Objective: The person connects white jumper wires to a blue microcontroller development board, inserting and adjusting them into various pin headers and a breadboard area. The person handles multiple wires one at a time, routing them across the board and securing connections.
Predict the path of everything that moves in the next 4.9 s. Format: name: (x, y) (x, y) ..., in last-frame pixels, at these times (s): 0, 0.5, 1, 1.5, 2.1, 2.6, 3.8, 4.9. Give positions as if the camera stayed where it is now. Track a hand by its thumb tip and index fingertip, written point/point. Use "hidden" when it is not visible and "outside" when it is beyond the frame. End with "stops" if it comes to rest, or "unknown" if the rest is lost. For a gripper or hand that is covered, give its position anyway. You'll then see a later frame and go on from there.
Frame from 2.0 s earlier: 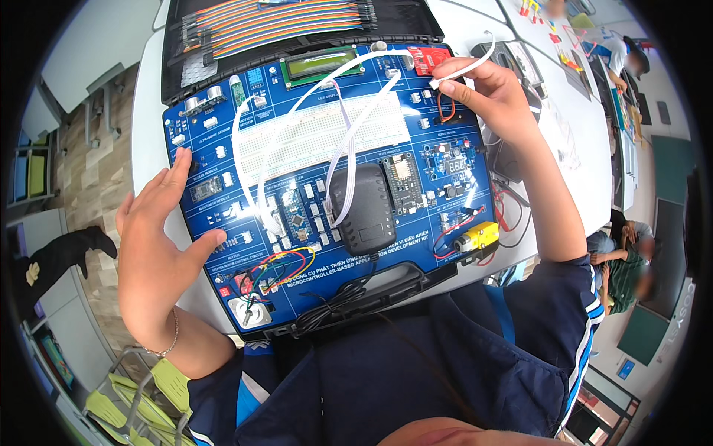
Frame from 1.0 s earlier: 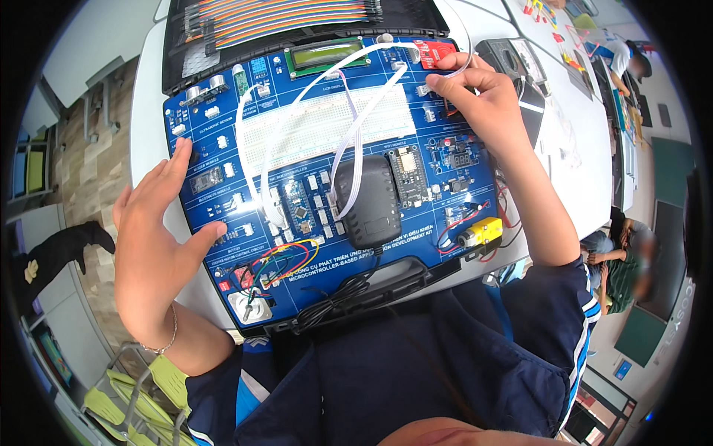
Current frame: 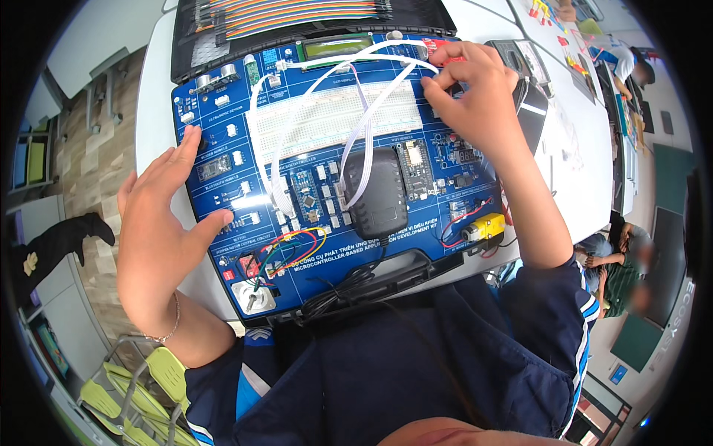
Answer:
white flat jumper cable: (368, 57) (497, 113) (427, 141) (421, 139) (426, 109) hidden (413, 116) (386, 156)
left hand: (213, 221)/(199, 132) (214, 211)/(201, 131) (218, 204)/(203, 128) (214, 206)/(205, 125) (222, 197)/(203, 125) (223, 194)/(204, 122) (237, 181)/(230, 117) (333, 208)/(334, 207)
right hand: (427, 83)/(441, 88) (459, 100)/(454, 71) (409, 200)/(379, 166) (410, 203)/(385, 166) (395, 210)/(375, 195) (366, 204)/(346, 194) (381, 211)/(380, 210) (421, 154)/(399, 147)

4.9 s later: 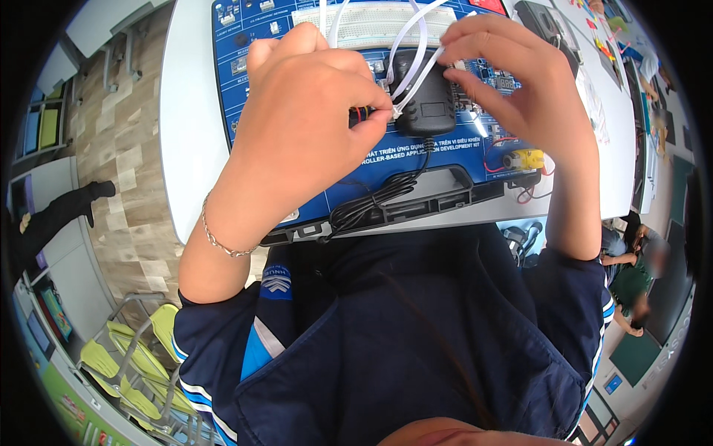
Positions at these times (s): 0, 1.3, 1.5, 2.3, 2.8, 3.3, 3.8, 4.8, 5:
white flat jumper cable: (432, 61) (424, 56) (419, 57) (423, 61) (428, 69) (426, 61) (421, 58) (399, 95) (406, 87)
left hand: (374, 113)/(375, 110) (360, 111)/(368, 96) (357, 114)/(361, 98) (363, 107)/(367, 94) (369, 117)/(371, 111) (374, 98)/(372, 102) (364, 105)/(364, 103) (366, 111)/(372, 98) (263, 31)/(264, 13)
right hand: (466, 68)/(447, 52) (450, 55)/(440, 38) (446, 56)/(436, 39) (447, 56)/(439, 43) (452, 62)/(443, 48) (452, 52)/(440, 40) (451, 61)/(439, 43) (422, 113)/(415, 101) (438, 90)/(427, 77)

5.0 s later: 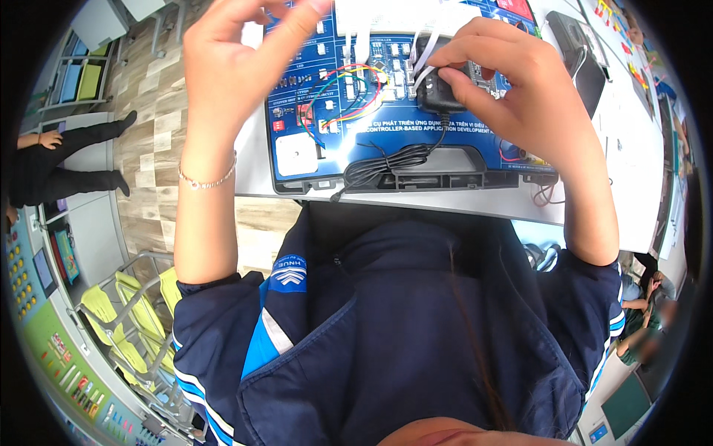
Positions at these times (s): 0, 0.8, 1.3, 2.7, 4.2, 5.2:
white flat jumper cable: (428, 69) (475, 45) (469, 46) (433, 46) (432, 56) (460, 43)
left hand: (307, 7)/outside outside outside (396, 82)/(392, 79) (397, 111)/(404, 99) outside
right hand: (457, 75)/(447, 62) (423, 103)/(414, 96) (407, 112)/(396, 103) (450, 43)/(442, 30) (445, 60)/(439, 42) (598, 91)/(598, 78)

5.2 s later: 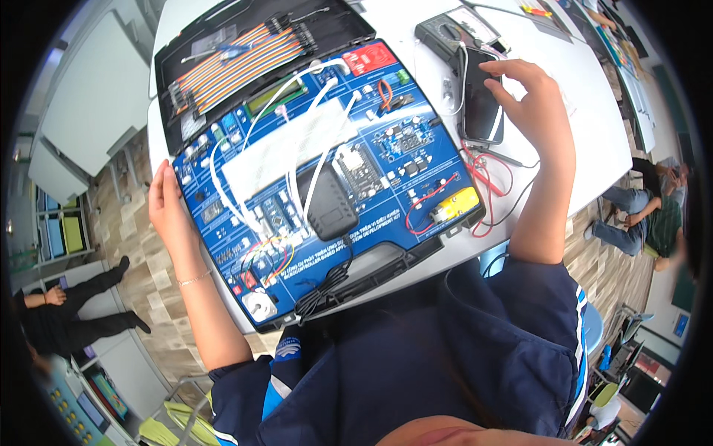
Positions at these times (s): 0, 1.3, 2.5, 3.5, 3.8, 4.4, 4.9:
white flat jumper cable: (463, 89) (486, 116) (488, 114) (497, 121) stops
left hand: (167, 169)/(166, 160) (172, 165)/(167, 156) (172, 162)/(167, 154) (187, 193)/(183, 182) (192, 195)/(189, 180) (222, 211)/(208, 165) (229, 212)/(209, 167)
right hand: (493, 80)/(486, 66) (523, 41)/(523, 36) (536, 43)/(536, 38) (528, 45)/(527, 40) stops

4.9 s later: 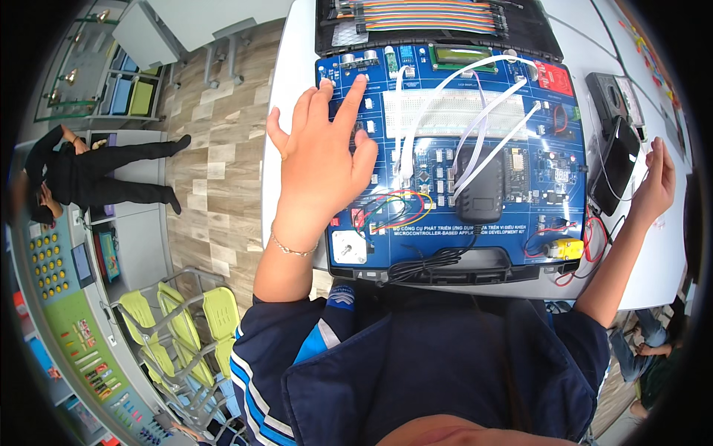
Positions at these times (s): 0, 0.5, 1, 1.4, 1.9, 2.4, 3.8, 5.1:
left hand: (362, 138)/(361, 84) (371, 132)/(360, 77) (375, 124)/(390, 74) (355, 101)/(391, 78) (361, 97)/(386, 73) (361, 114)/(365, 101) (368, 163)/(365, 148) (371, 204)/(363, 167)

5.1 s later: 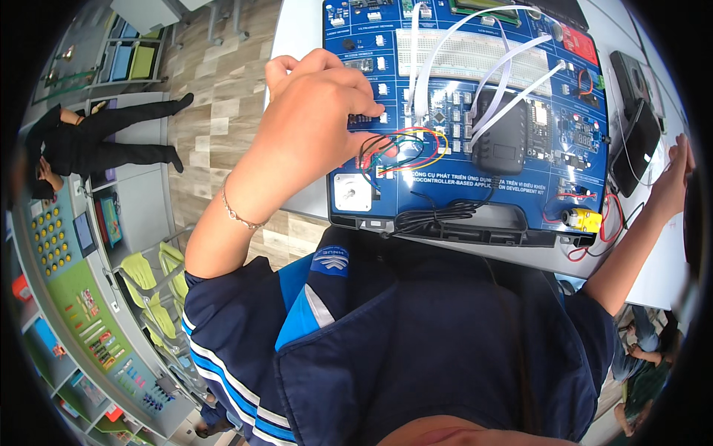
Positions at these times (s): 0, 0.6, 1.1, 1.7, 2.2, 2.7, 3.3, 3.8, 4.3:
white flat jumper cable: (637, 178) (633, 185) (652, 171) stops
left hand: (378, 149)/(370, 109) (369, 151)/(368, 97) (364, 154)/(356, 101) (365, 154)/(352, 107) (363, 155)/(349, 104) (358, 155)/(347, 102) (368, 160)/(329, 25) (359, 159)/(325, 30) (366, 163)/(325, 30)

